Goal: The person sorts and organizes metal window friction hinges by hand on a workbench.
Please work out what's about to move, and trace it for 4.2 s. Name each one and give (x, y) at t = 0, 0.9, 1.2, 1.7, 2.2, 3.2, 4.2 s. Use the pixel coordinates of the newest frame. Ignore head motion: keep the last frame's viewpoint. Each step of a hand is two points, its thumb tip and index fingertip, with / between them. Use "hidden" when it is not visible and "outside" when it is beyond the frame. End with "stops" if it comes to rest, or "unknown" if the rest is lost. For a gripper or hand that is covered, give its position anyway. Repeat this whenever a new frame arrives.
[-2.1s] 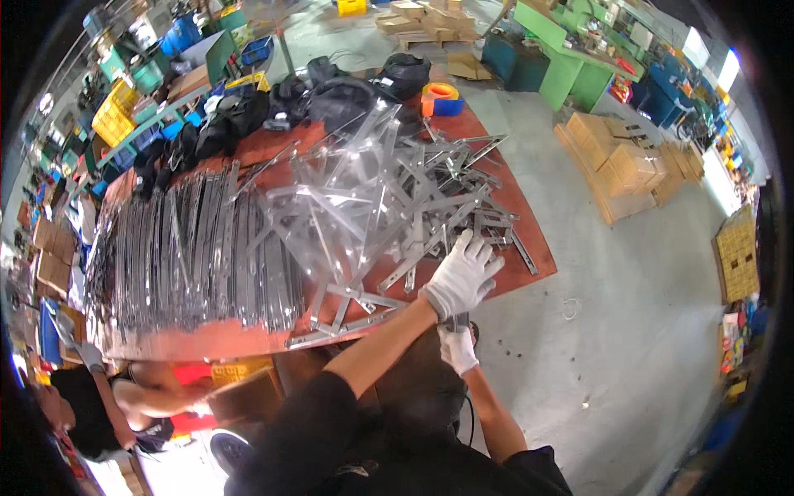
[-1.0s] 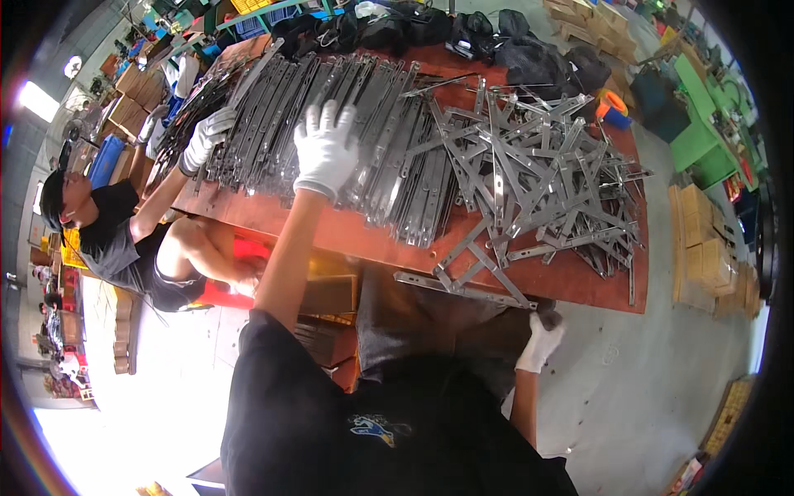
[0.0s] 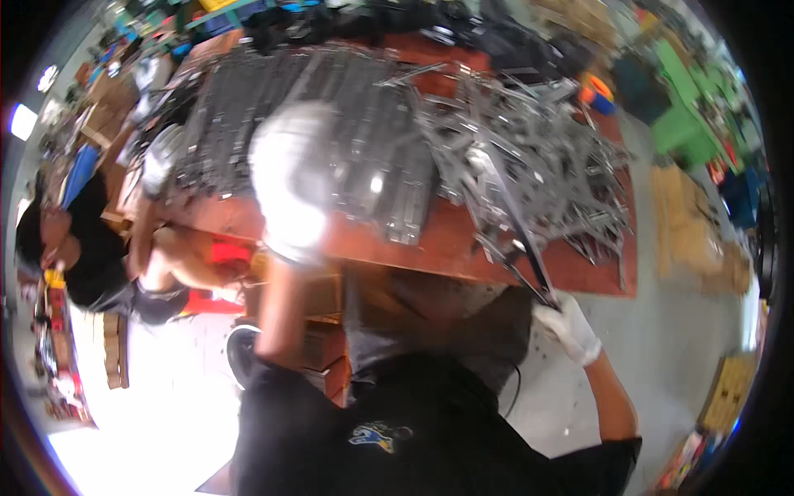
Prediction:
steel friction hinge: (515, 236) (490, 245) (480, 248) (294, 95) (307, 95) hidden hidden
steel friction hinge: hidden hidden hidden (475, 205) (496, 201) (548, 204) (519, 229)
left hand: (350, 164)/(348, 121) (539, 254)/(552, 224) (521, 252)/(538, 226) (314, 99)/(344, 62) (502, 211)/(517, 173) (537, 197)/(545, 170) (546, 253)/(543, 202)
right hand: (537, 311)/(535, 311) (492, 302)/(489, 318) (476, 297)/(469, 314) (447, 270)/(447, 255) (522, 253)/(529, 235) (539, 257)/(550, 242) (497, 317)/(495, 303)

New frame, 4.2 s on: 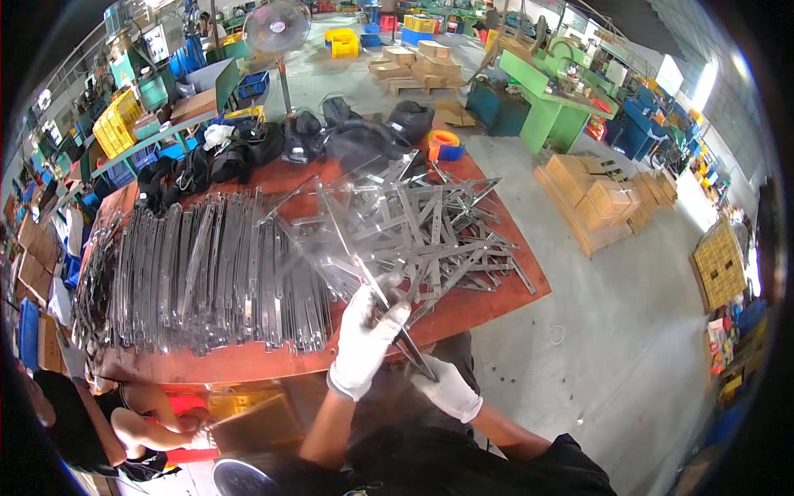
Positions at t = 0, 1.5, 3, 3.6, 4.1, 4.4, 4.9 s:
steel friction hinge: (385, 304) (335, 343) (256, 306) (203, 289) hidden hidden hidden
steel friction hinge: hidden hidden (437, 293) (457, 290) (448, 276) (427, 279) (485, 322)
left hand: (408, 312)/(391, 275) (370, 315)/(369, 288) (304, 320)/(291, 293) (211, 307)/(198, 269) (389, 290)/(392, 257) (369, 284)/(373, 258) (517, 297)/(533, 275)
right hand: (413, 376)/(407, 366) (351, 387)/(357, 394) (474, 261)/(461, 244) (493, 261)/(490, 250) (500, 271)/(495, 261) (492, 317)/(491, 304) (482, 354)/(485, 357)

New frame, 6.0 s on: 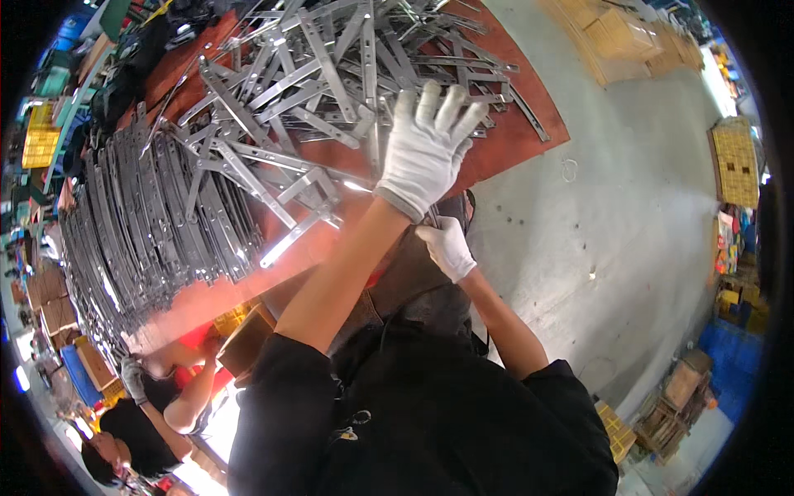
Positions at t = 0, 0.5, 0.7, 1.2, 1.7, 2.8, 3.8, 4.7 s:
steel friction hinge: (416, 180) (316, 226) (78, 219) hidden hidden hidden hidden hidden
steel friction hinge: (285, 205) (285, 205) (285, 205) (300, 194) (277, 231) (402, 184) (109, 219) hidden
steel friction hinge: hidden hidden hidden hidden hidden (264, 145) (264, 157) (263, 169)
left hand: (462, 139)/(474, 101) (322, 189)/(300, 120) (90, 208)/(51, 164) (302, 233)/(286, 192) (288, 256)/(295, 224) (453, 158)/(481, 127) (124, 200)/(109, 165) (239, 207)/(202, 151)
right hand: (415, 228)/(418, 235) (358, 278)/(356, 263) (337, 268)/(332, 245) (365, 187)/(367, 178) (395, 320)/(383, 269) (415, 233)/(419, 252) (326, 218)/(325, 203) (318, 254)/(312, 232)

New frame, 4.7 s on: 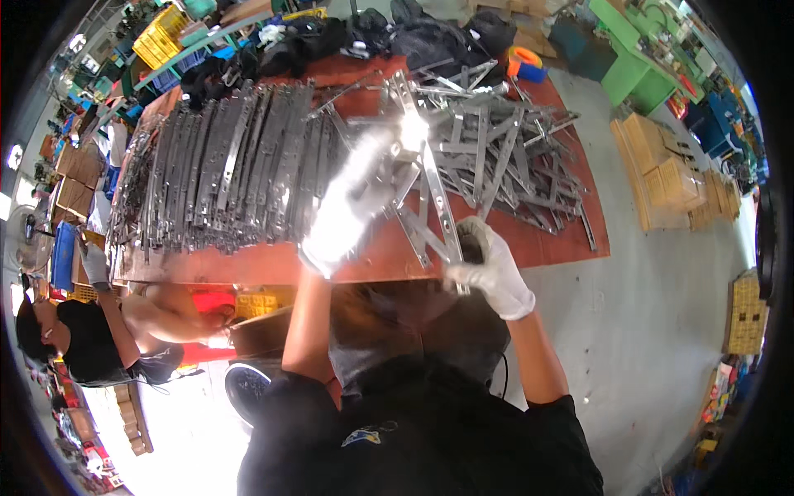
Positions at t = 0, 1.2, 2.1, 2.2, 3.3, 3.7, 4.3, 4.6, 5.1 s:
steel friction hinge: (424, 180) (447, 238) (272, 130) (241, 126) hidden hidden hidden hidden hidden
steel friction hinge: hidden hidden (489, 170) (489, 170) (546, 115) (538, 210) (474, 282) (520, 246) (444, 238)
left hand: (399, 194)/(396, 140) (506, 231)/(521, 206) (293, 143)/(301, 93) (254, 133)/(262, 96) (508, 157)/(511, 129) (540, 252)/(536, 199) (517, 239)/(514, 211) (578, 247)/(586, 204) (498, 224)/(512, 191)
right hand: (444, 254)/(444, 238) (452, 294)/(451, 305) (424, 276)/(418, 273) (462, 246)/(464, 241) (580, 194)/(576, 188) (496, 284)/(501, 256) (494, 345)/(494, 344) (506, 341)/(502, 331) (451, 284)/(452, 293)

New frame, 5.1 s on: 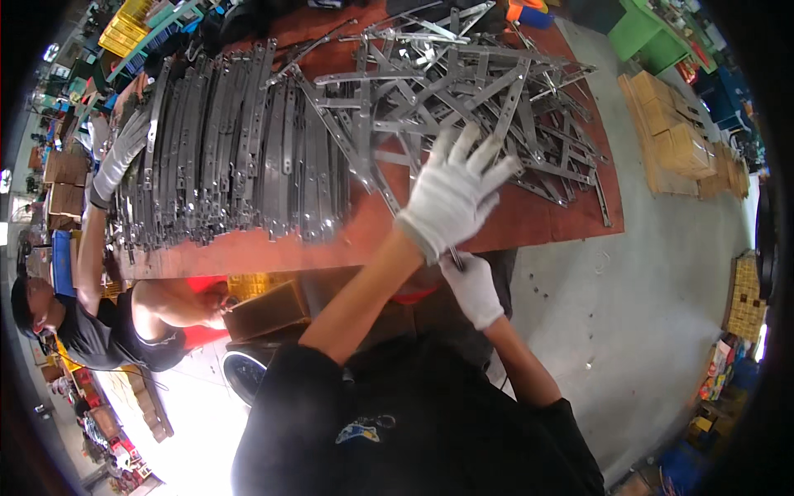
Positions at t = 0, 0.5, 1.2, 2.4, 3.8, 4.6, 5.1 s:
steel friction hinge: (437, 211) (448, 208) (165, 126) hidden hidden hidden hidden
steel friction hinge: (387, 180) (387, 180) (388, 186) (506, 196) (622, 256) (389, 214) (395, 224)
left hand: (500, 199)/(518, 162) (504, 203)/(519, 171) (196, 120)/(206, 77) (379, 210)/(392, 178) (377, 110)/(400, 94) (486, 200)/(495, 163) (452, 188)/(461, 161)
right hand: (446, 262)/(447, 272) (438, 261)/(441, 273) (397, 241)/(415, 196) (582, 195)/(578, 186) (549, 274)/(549, 279) (423, 290)/(423, 292) (407, 287)/(412, 294)

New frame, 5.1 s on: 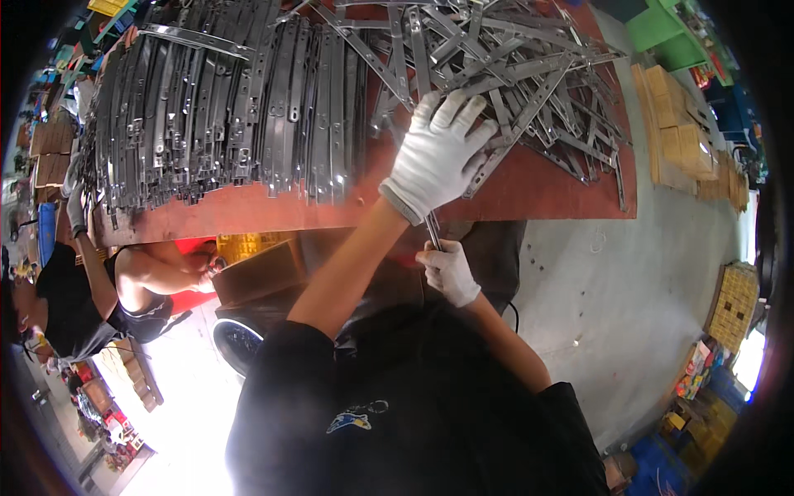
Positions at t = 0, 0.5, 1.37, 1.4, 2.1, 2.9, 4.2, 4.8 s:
steel friction hinge: (419, 186) (364, 146) (181, 75) (186, 67) hidden hidden hidden hidden
steel friction hinge: (515, 134) (515, 134) (515, 134) (515, 134) (496, 146) (537, 187) (307, 34) (267, 77)
steel friction hinge: (391, 60) (391, 60) (391, 60) (391, 60) (391, 60) (391, 60) hidden (366, 56)
left hand: (482, 155)/(495, 127) (387, 129)/(420, 78) (203, 75)/(208, 44) (231, 76)/(238, 44) (539, 181)/(534, 151) (637, 215)/(653, 175) (357, 66)/outside (304, 75)/(296, 35)
right hand: (420, 254)/(425, 262) (388, 249)/(385, 243) (534, 200)/(530, 176) (540, 185)/(536, 158) (559, 170)/(566, 156) (564, 273)/(564, 271) (404, 232)/(402, 209) (436, 75)/(436, 92)

